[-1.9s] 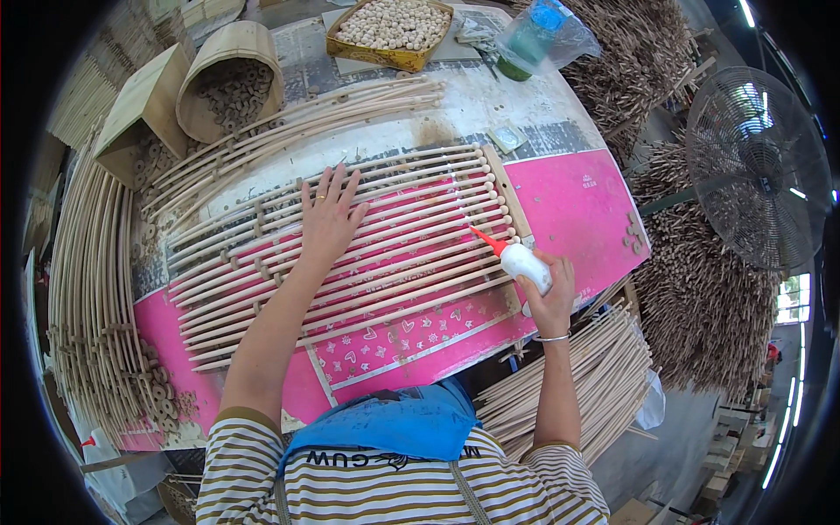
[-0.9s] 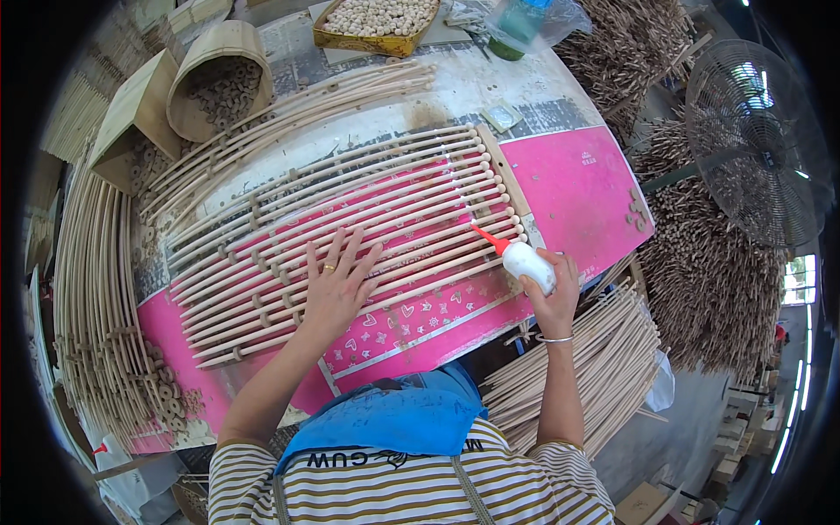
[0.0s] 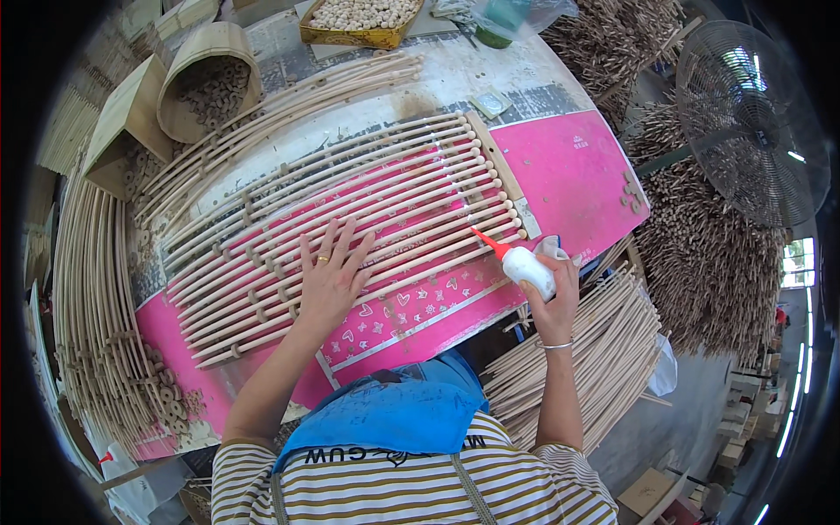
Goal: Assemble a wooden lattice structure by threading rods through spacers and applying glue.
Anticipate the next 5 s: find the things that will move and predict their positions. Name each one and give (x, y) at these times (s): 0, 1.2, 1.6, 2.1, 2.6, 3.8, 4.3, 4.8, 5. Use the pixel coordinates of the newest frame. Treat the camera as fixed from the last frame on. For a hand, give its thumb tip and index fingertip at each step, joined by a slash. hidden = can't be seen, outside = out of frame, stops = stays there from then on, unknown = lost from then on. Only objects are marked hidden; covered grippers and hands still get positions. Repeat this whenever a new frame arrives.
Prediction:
white glue bottle with red nozzle: (526, 270) (539, 295) (542, 291) (552, 147) (543, 155) (530, 126) (534, 135) (537, 141) (537, 141)
ball-tipped wooden rod: (367, 298) (367, 298) (367, 298) (367, 298) (367, 298) (363, 293) (359, 297) (415, 276) (425, 282)
left hand: (366, 270)/(369, 235) (361, 269)/(366, 233) (361, 269)/(366, 233) (296, 309)/(284, 276) (266, 350)/(253, 328) (240, 354)/(238, 341) (244, 362)/(239, 350) (290, 384)/(287, 367) (309, 382)/(303, 361)
right hand: (523, 284)/(541, 259) (532, 307)/(552, 284) (537, 300)/(556, 278) (541, 154)/(554, 144) (531, 208)/(536, 188) (522, 141)/(542, 118) (520, 148)/(532, 131) (311, 387)/(290, 355) (305, 388)/(297, 372)

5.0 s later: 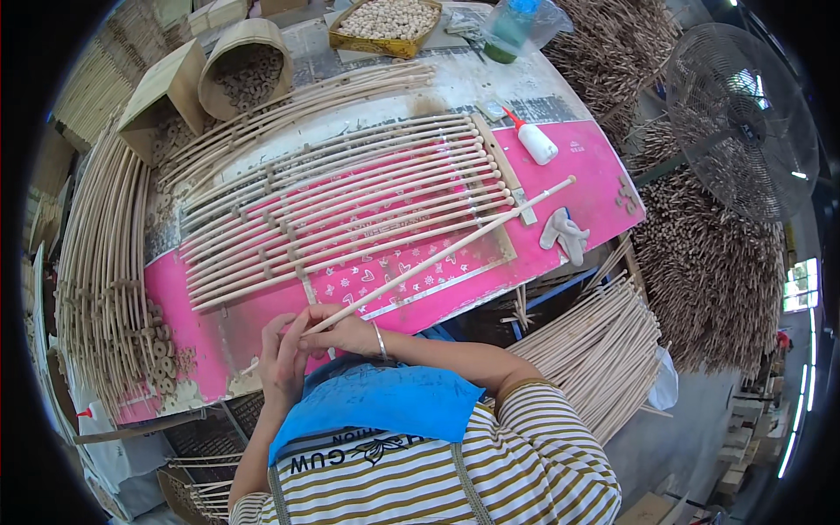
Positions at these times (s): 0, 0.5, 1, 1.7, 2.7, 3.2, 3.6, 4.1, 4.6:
ball-tipped wooden rod: (427, 262) (434, 242) (430, 238) (443, 238) (428, 249) (410, 249) (399, 259) (403, 260) (404, 266)
brown ring spacer: hidden hidden hidden (312, 340) (226, 331) (232, 319) (239, 314) (256, 317) (278, 322)
left hand: (305, 342)/(302, 315) (319, 341)/(292, 301) (316, 351)/(297, 300) (318, 347)/(308, 315) (233, 343)/(226, 311) (228, 330)/(227, 297) (244, 324)/(229, 302) (248, 328)/(241, 307) (274, 333)/(269, 318)
right hand: (300, 349)/(294, 334) (301, 340)/(301, 332) (313, 348)/(312, 337) (352, 334)/(353, 322) (430, 251)/(408, 232) (404, 264)/(385, 242) (396, 270)/(377, 250) (385, 276)/(369, 256) (355, 296)/(368, 282)

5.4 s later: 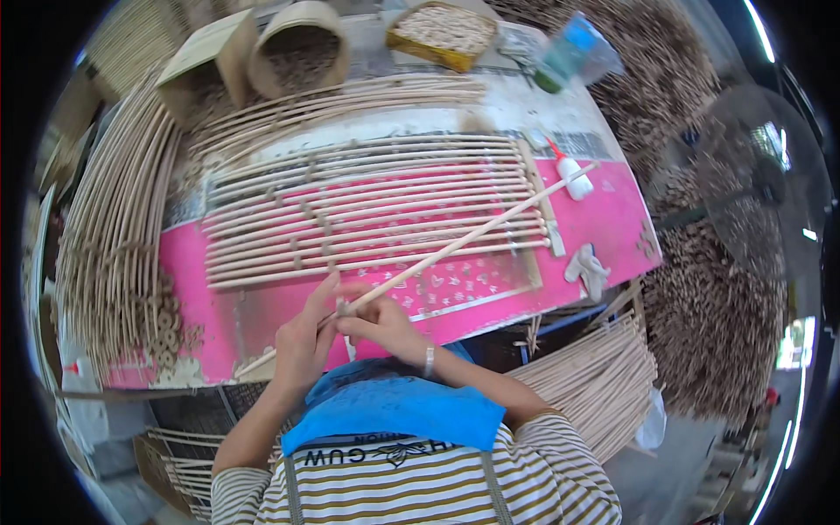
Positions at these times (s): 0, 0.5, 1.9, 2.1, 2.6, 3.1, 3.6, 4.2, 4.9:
ball-tipped wooden rod: (423, 265) (396, 277) (413, 293) (409, 289) (418, 285) (408, 279) stops
ball-tipped wooden rod: (378, 262) (378, 262) (378, 262) (378, 262) (378, 262) (385, 271) (396, 274) (393, 298) (392, 311)
brown ring spacer: (343, 308) (441, 252) (511, 272) (508, 262) (520, 260) (529, 251) stops
left hand: (334, 320)/(329, 272) (272, 352)/(276, 332) (343, 312)/(349, 301) (349, 310)/(354, 298) (357, 304)/(361, 292) (344, 277)/(353, 257) (340, 282)/(351, 269) (371, 311)/(378, 282) (359, 325)/(370, 307)
right hand: (346, 317)/(340, 304) (447, 249)/(437, 237) (519, 265)/(512, 277) (526, 272)/(526, 279) (517, 271)/(521, 256) (534, 280)/(538, 271) (456, 275)/(445, 268) (415, 285)/(406, 281) (496, 281)/(486, 277)

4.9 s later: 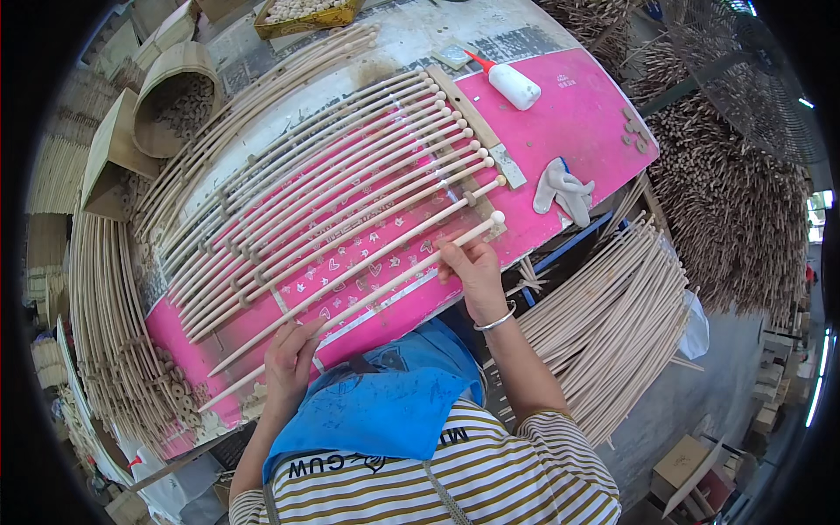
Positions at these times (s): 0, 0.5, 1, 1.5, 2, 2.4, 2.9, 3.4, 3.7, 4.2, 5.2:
ball-tipped wooden rod: (357, 306) (364, 300) (370, 282) (356, 277) stops
ball-tipped wooden rod: (337, 240) (337, 240) (337, 240) (339, 242) (344, 269) (368, 263) (361, 282) (346, 296) (348, 295) (351, 288) (367, 269)
left hand: (316, 341)/(319, 320) (328, 326)/(332, 310) (354, 300)/(357, 282) (302, 275)/(302, 252) (290, 304)/(298, 279) (269, 349)/(263, 319) (327, 309)/(321, 264) (306, 332)/(312, 310) (309, 329)/(315, 310) (310, 321)/(316, 301) (330, 266)/(335, 248)
right hand: (443, 246)/(435, 242) (466, 239)/(465, 243) (483, 225)/(496, 218) (494, 228)/(498, 221) (389, 249)/(375, 251) (404, 231)/(388, 245) (355, 285)/(346, 268) (439, 228)/(427, 220) (448, 235)/(436, 217) (455, 222)/(450, 223) (501, 210)/(496, 209)

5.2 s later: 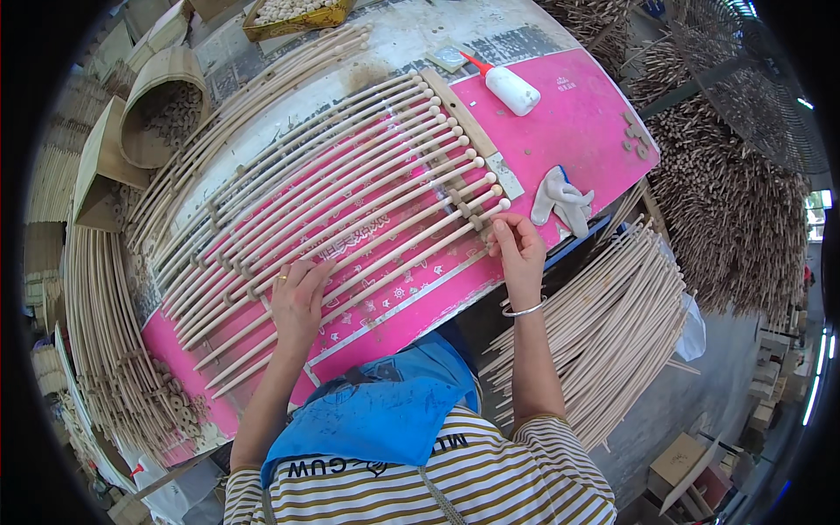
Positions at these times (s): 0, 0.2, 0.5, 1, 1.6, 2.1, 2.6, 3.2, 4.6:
ball-tipped wooden rod: (360, 295) (347, 309) stops
ball-tipped wooden rod: (328, 244) (328, 244) (330, 242) (339, 274) (331, 293) (326, 303) (341, 312) (370, 306) (359, 315)
left hand: (324, 280)/(327, 262) (303, 281)/(305, 256) (284, 278)/(293, 255) (244, 349)/(235, 320) (308, 328)/(305, 307) (294, 342)/(295, 317) (315, 339)/(319, 320) (365, 320)/(369, 301) (269, 275)/(271, 256)
right hand: (498, 221)/(493, 220) (504, 225)/(498, 223) (477, 237)/(472, 230) (375, 242)/(357, 257) (318, 301)/(310, 300) (386, 255)/(381, 243) (444, 254)/(439, 247) (483, 241)/(493, 244) (491, 251)/(493, 242)

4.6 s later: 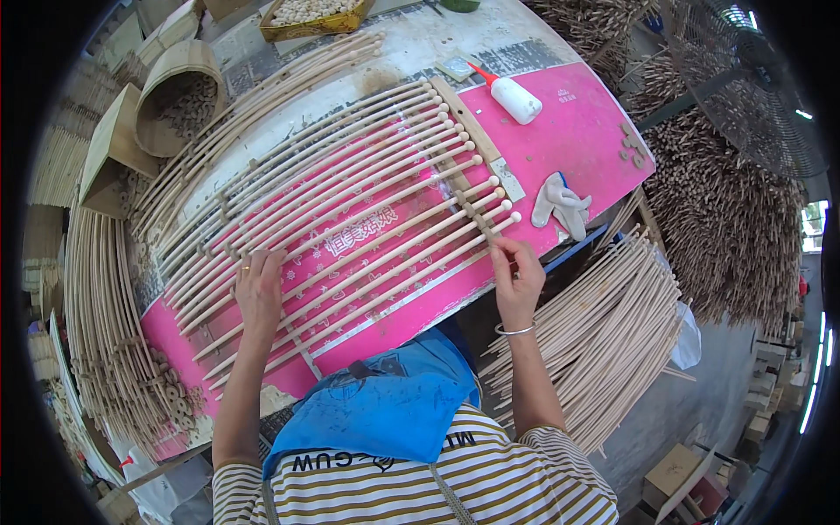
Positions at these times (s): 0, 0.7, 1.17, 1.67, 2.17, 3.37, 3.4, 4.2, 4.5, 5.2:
ball-tipped wooden rod: (344, 260) (344, 260) (344, 260) (344, 260) (344, 260) (340, 247) (340, 247) (302, 260) stops
ball-tipped wooden rod: (325, 234) (350, 263) (344, 272) (345, 283) (339, 303) (367, 307) (367, 307) (340, 326) stops
ball-tipped wooden rod: (320, 224) (320, 224) (320, 224) (320, 224) (320, 224) (320, 224) (320, 224) (305, 238) (306, 283) (335, 300)
left hand: (275, 268)/(279, 249) (253, 339)/(249, 310) (307, 321)/(297, 265) (304, 338)/(300, 294) (297, 354)/(299, 323) (318, 264)/(326, 244) (320, 264)/(328, 244) (287, 256)/(295, 235) (294, 306)/(297, 277) (320, 324)/(312, 301)
right hand: (493, 250)/(495, 242) (380, 236)/(362, 248) (332, 284)/(321, 265) (333, 301)/(323, 288) (416, 246)/(408, 226) (494, 216)/(490, 216) (494, 218)/(489, 217) (437, 243)/(432, 242) (370, 240)/(355, 238) (339, 284)/(330, 289)

